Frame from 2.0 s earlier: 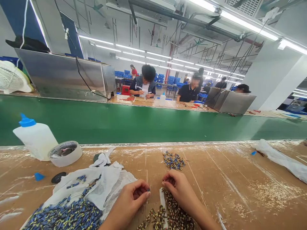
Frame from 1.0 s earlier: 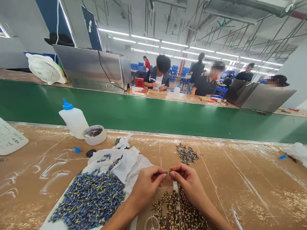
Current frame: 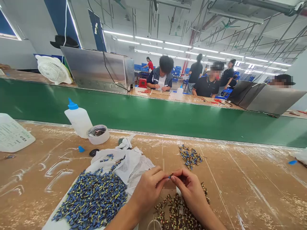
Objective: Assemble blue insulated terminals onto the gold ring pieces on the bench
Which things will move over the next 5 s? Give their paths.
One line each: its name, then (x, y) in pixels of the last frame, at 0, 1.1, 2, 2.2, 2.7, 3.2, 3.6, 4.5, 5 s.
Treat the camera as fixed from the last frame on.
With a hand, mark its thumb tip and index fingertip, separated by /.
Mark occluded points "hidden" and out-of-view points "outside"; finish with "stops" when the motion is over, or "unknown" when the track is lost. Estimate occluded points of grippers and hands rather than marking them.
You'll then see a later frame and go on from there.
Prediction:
blue insulated terminal: (170, 176) (169, 186) (168, 179) (166, 179) stops
gold ring piece: (171, 174) (171, 185) (170, 177) (168, 178) (167, 177) (167, 178) (167, 176) (167, 179) (166, 178)
left hand: (167, 178)/(169, 184) (164, 186)/(166, 192) (167, 181)/(165, 188) (166, 178)/(164, 187) (166, 179)/(165, 190) (166, 180)/(165, 190) (166, 179)/(164, 189) (168, 181)/(166, 191) (165, 182)/(165, 190)
right hand: (172, 177)/(171, 179) (172, 185)/(172, 192) (171, 178)/(170, 181) (169, 177)/(169, 178) (167, 178)/(170, 183) (165, 179)/(169, 183) (168, 175)/(168, 180) (165, 181)/(168, 186) (164, 181)/(167, 185)

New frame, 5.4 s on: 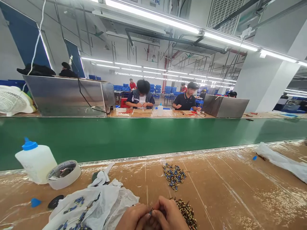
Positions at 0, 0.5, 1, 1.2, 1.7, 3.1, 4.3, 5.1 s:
right hand: (150, 214)/(153, 216) (151, 211)/(155, 215) (152, 210)/(155, 214) (153, 211)/(154, 215) (154, 217)/(154, 226) (153, 211)/(155, 217) (155, 210)/(157, 217) (159, 210)/(154, 209)

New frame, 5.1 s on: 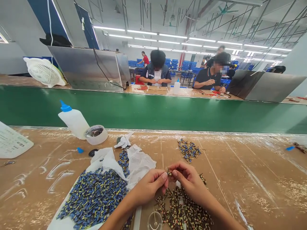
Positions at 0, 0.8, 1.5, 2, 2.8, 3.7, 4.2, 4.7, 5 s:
left hand: (170, 174)/(167, 190) (172, 175)/(175, 188) (169, 175)/(168, 181) unknown
right hand: (173, 172)/(169, 171) (173, 170)/(171, 175) (170, 170)/(169, 171) (167, 171)/(168, 172) (166, 175)/(170, 179) (167, 170)/(169, 172) (167, 171)/(169, 172) (167, 176)/(170, 179) (168, 177)/(170, 182)

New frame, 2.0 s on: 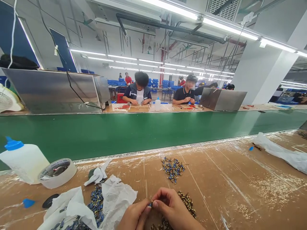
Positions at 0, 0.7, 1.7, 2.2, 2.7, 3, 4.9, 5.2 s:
blue insulated terminal: (150, 205) (152, 211) (151, 205) (151, 203) (152, 209) (153, 212) (177, 168) hidden
gold ring piece: (152, 203) (153, 210) (152, 203) (152, 201) (153, 208) (154, 210) (177, 166) hidden
right hand: (151, 205)/(154, 205) (151, 211)/(157, 215) (153, 203)/(155, 204) (152, 205)/(155, 206) (154, 211)/(157, 214) (155, 212)/(157, 219) (178, 166)/(175, 169) (175, 170)/(171, 172)

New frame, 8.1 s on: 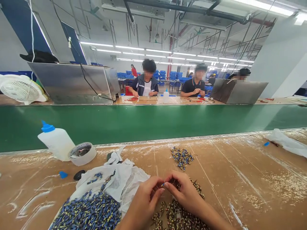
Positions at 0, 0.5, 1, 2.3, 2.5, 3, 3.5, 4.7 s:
blue insulated terminal: (163, 185) hidden hidden (159, 186) (161, 185) (161, 187) (162, 187) (168, 194)
gold ring piece: hidden hidden hidden hidden (158, 218) outside outside (170, 183)
left hand: (164, 188)/(167, 188) (162, 189)/(166, 190) (161, 189)/(168, 186) (160, 185)/(161, 187) (160, 188)/(162, 188) (161, 189)/(163, 188) (162, 190)/(163, 189) (168, 196)/(169, 196)
right hand: (165, 184)/(166, 187) (166, 185)/(167, 188) (164, 187)/(167, 192) (157, 228)/(156, 229) (161, 218)/(161, 225) outside outside (173, 182)/(174, 184)

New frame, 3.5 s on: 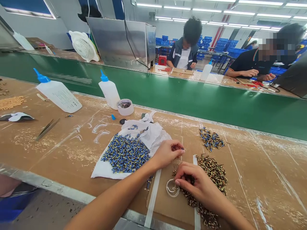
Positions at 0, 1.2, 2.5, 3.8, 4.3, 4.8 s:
blue insulated terminal: (184, 150) (188, 157) (187, 158) (185, 152) (189, 153) (188, 151)
gold ring piece: (175, 182) (195, 151) (192, 153) (198, 148) (195, 149) (192, 150)
left hand: (184, 152)/(185, 152) (188, 159)/(189, 159) (187, 160)/(187, 161) (186, 154)/(187, 153) (188, 154)/(191, 155) (187, 153)/(189, 157)
right hand: (175, 180)/(177, 184) (198, 150)/(198, 152) (197, 155)/(195, 156) (200, 149)/(197, 150) (199, 149)/(196, 148) (194, 150)/(193, 150)

